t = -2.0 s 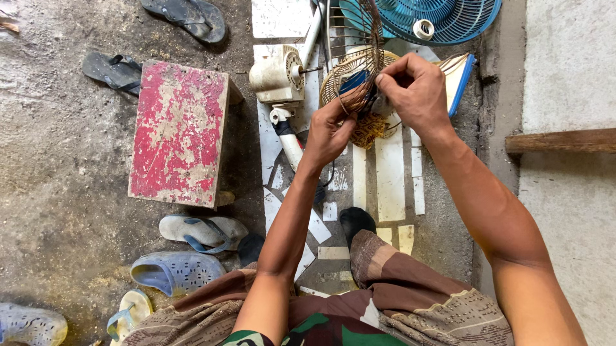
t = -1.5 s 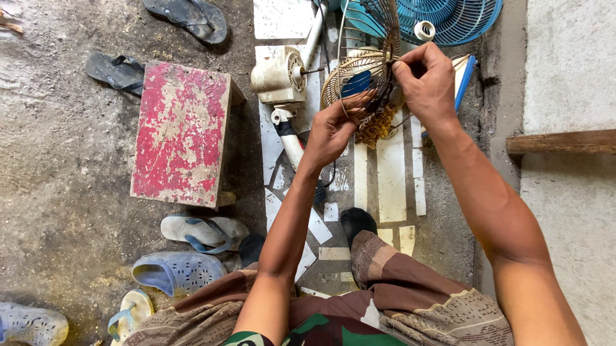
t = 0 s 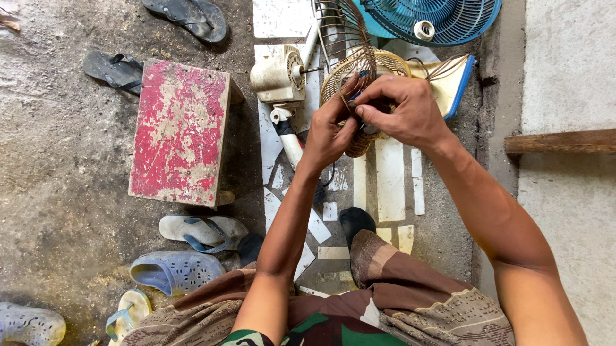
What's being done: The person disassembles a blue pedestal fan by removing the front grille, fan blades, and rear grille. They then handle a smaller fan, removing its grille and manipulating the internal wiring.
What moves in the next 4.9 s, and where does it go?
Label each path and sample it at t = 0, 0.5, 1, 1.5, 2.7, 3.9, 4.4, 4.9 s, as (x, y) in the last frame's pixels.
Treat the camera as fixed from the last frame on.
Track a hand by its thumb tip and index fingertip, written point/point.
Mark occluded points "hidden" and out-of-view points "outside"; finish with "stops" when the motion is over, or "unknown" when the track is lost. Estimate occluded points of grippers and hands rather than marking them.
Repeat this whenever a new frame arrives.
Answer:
rusty wire fan grille: (352, 73) (354, 71) (359, 67) (367, 67) (359, 74) (350, 70) (352, 69) (355, 69)
left hand: (353, 115)/(355, 75) (350, 117)/(356, 80) (345, 119)/(356, 84) (350, 120)/(358, 87) (356, 116)/(347, 73) (352, 118)/(349, 76) (342, 118)/(346, 79) (339, 116)/(346, 79)
right hand: (362, 108)/(360, 101) (372, 83)/(375, 83) (379, 74)/(379, 69) (388, 69)/(388, 65) (359, 97)/(361, 90) (366, 80)/(373, 81) (366, 80)/(373, 79) (368, 75)/(373, 76)

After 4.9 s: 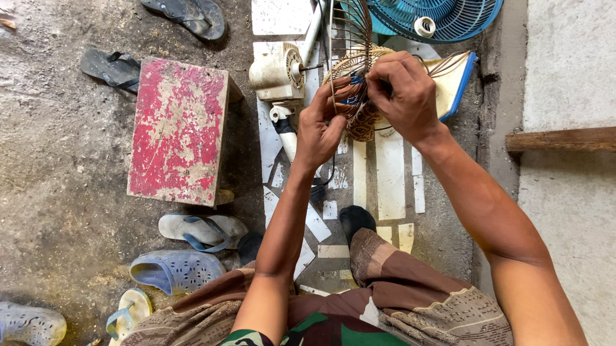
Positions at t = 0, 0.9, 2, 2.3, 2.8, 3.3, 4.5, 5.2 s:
left hand: (339, 114)/(346, 77) (333, 113)/(339, 75) (341, 115)/(343, 74) (346, 115)/(349, 73) (344, 115)/(337, 65) (343, 114)/(330, 65) (330, 94)/(334, 73) (327, 90)/(332, 68)
right hand: (367, 73)/(373, 74) (370, 64)/(375, 64) (355, 86)/(359, 84) (349, 89)/(357, 82) (354, 84)/(363, 80) (346, 99)/(345, 87) (362, 86)/(357, 81) (366, 81)/(366, 73)

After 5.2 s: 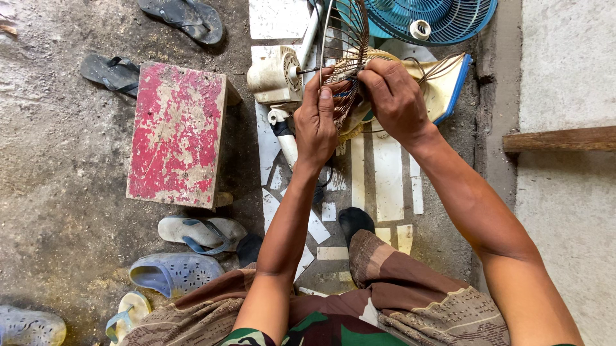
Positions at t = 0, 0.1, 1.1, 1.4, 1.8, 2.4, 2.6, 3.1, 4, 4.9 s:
left hand: (325, 89)/(330, 67) (326, 89)/(330, 68) (327, 92)/(324, 65) (341, 95)/(334, 63) (347, 96)/(337, 62) (344, 99)/(335, 66) (337, 101)/(327, 69) (332, 100)/(323, 71) (328, 94)/(323, 65) (329, 95)/(322, 65)
right hand: (364, 80)/(364, 72) (365, 79)/(365, 70) (373, 71)/(374, 64) (347, 93)/(349, 83) (348, 91)/(350, 83) (349, 97)/(351, 89) (355, 87)/(357, 81) (354, 87)/(354, 82) (358, 88)/(361, 79) (372, 82)/(370, 78)

